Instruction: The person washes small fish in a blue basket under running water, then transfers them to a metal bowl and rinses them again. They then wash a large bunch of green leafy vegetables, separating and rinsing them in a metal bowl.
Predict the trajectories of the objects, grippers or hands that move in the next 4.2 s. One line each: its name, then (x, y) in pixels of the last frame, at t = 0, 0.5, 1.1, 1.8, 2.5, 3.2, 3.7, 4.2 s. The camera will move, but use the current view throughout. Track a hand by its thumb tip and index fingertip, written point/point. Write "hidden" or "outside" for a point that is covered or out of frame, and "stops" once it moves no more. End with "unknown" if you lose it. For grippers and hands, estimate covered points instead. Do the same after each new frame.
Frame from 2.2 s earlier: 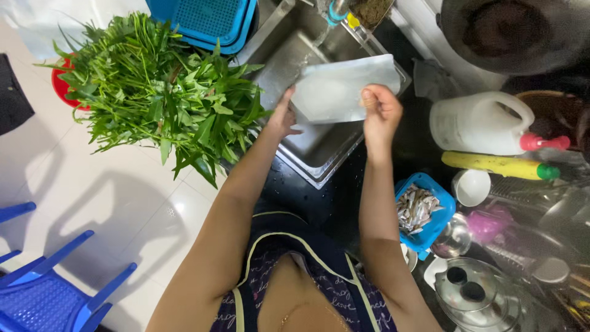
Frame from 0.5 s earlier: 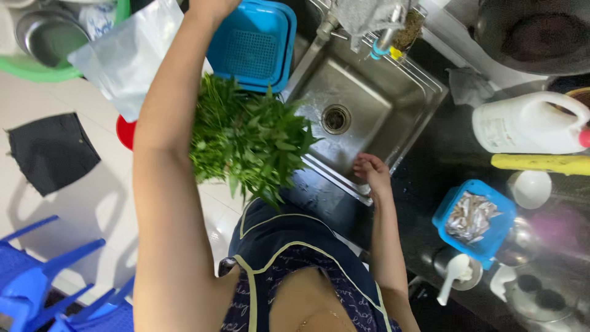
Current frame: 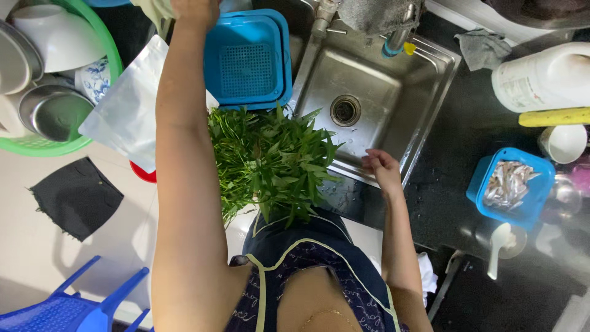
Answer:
blue perforated basket: (244, 63) (244, 63) (227, 67) (214, 51) (266, 42) (530, 249) (485, 282) (571, 266)
right hand: (372, 156)/(366, 149) (307, 81)/(302, 77) (258, 57)/(260, 24) (256, 27)/(259, 20) (308, 67)/(302, 64) (465, 275)/(480, 269) (441, 287)/(437, 291) (439, 193)/(437, 191)

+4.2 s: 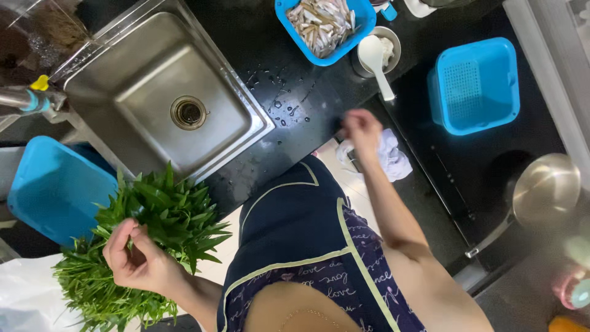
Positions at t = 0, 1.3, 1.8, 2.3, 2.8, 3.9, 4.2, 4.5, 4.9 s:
blue plastic basin: (60, 192) (81, 165) (107, 153) (209, 91) (175, 150) (224, 84) (209, 97) (190, 101) (190, 101)
left hand: (132, 226)/(129, 222) (165, 272)/(154, 269) (173, 263)/(164, 261) (204, 217)/(196, 210) (221, 192)/(189, 183) (191, 250)/(182, 249) (180, 244)/(172, 245) stops
right hand: (351, 116)/(349, 115) (144, 86)/(128, 74) (202, 84)/(188, 69) (288, 67)/(279, 50) (281, 76)/(266, 64) (252, 77)/(252, 65) (229, 87)/(223, 70) (136, 136)/(134, 139) (164, 132)/(168, 127)

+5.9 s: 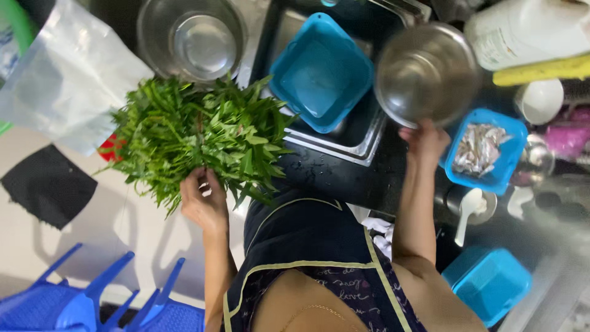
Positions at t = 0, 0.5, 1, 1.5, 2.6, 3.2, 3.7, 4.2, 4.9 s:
steel mixing bowl: (426, 76) (462, 131) stops
large metal bowl of leafy greens: (198, 138) (198, 138) (198, 138) (198, 138) (274, 172) (303, 123) (294, 122) (332, 81) (334, 94)
left hand: (209, 170)/(204, 170) (202, 182)/(195, 181) (200, 191)/(191, 189) (190, 188)/(185, 186) (203, 237)/(194, 242) (277, 159)/(269, 163) (247, 133)/(243, 130) unknown
right hand: (423, 119)/(419, 118) (373, 127)/(366, 124) (236, 43)/(239, 34) (243, 57)/(249, 52) (368, 133)/(355, 124) (338, 143)/(332, 131) (313, 164)/(304, 161) (363, 123)/(360, 109) (350, 122)/(349, 110)

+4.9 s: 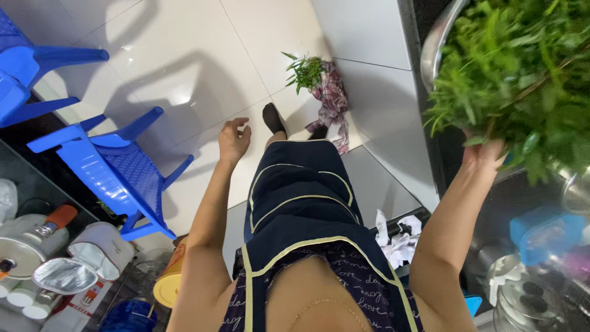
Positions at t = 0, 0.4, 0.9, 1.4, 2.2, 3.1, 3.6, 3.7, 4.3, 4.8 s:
large metal bowl of leafy greens: (516, 83) (412, 104) stops
handful of leafy greens: (306, 72) (306, 72) (306, 72) (284, 102) (312, 92) (319, 98) (322, 100) (322, 100) (317, 98) (313, 100)
small bunch of green sprigs: hidden hidden hidden hidden (271, 77) (293, 88) (289, 74) (286, 78) (284, 97) (259, 65)
left hand: (248, 128)/(248, 120) (246, 128)/(246, 121) (255, 138)/(255, 134) (220, 120)/(216, 111) (262, 134)/(263, 131) (296, 111)/(293, 99) (296, 95)/(295, 86) (293, 99)/(294, 91) (285, 116)/(291, 109) (267, 85)/(265, 82)
right hand: (505, 121)/(506, 108) (433, 168)/(429, 155) (281, 126)/(284, 120) (294, 114)/(284, 95) (312, 103)/(313, 101) (322, 108)/(322, 105) (324, 108)/(326, 106) (323, 108)/(326, 106) (321, 107)/(322, 104) (312, 110)/(315, 104)

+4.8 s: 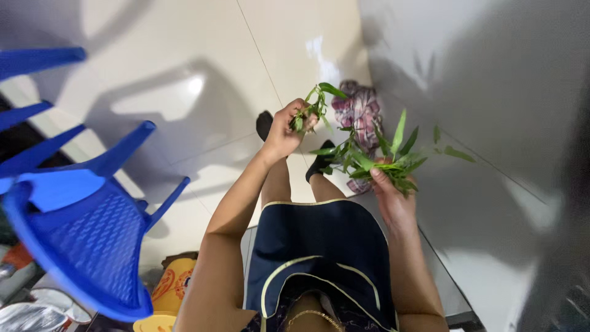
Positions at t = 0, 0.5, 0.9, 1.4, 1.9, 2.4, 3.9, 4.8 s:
handful of leafy greens: (383, 161) (483, 309) outside outside outside (527, 263) outside outside
small bunch of green sprigs: (312, 106) (387, 188) (431, 194) (499, 304) (587, 326) (567, 278) (565, 263) outside
left hand: (311, 124)/(310, 121) (368, 202)/(364, 194) (420, 223)/(416, 214) (488, 306)/(484, 298) (534, 314)/(535, 308) (539, 271)/(536, 260) (515, 235)/(518, 234) (541, 227)/(537, 220)
right hand: (376, 171)/(380, 162) (416, 266)/(435, 258) outside outside outside (476, 244)/(506, 229) outside outside

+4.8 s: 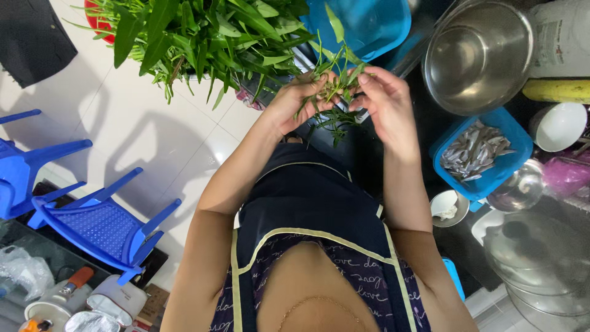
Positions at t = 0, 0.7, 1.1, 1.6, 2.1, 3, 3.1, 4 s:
handful of leafy greens: (336, 122) (336, 122) (336, 122) (314, 93) (302, 93) (317, 76) (318, 75) (327, 57)
small bunch of green sprigs: (336, 76) (467, 77) (443, 59) stops
left hand: (321, 77)/(334, 77) (309, 99)/(312, 84) (285, 116)/(282, 109) (325, 117)/(304, 97) (309, 106)/(309, 90) (330, 92)/(326, 86) (328, 91)/(324, 79) (329, 85)/(324, 77)
right hand: (362, 77)/(352, 74) (459, 70)/(464, 64) (339, 102)/(344, 97) (333, 103)/(333, 105) (347, 96)/(346, 97) (338, 99)/(336, 96) (343, 96)/(339, 93) (352, 89)/(354, 90)

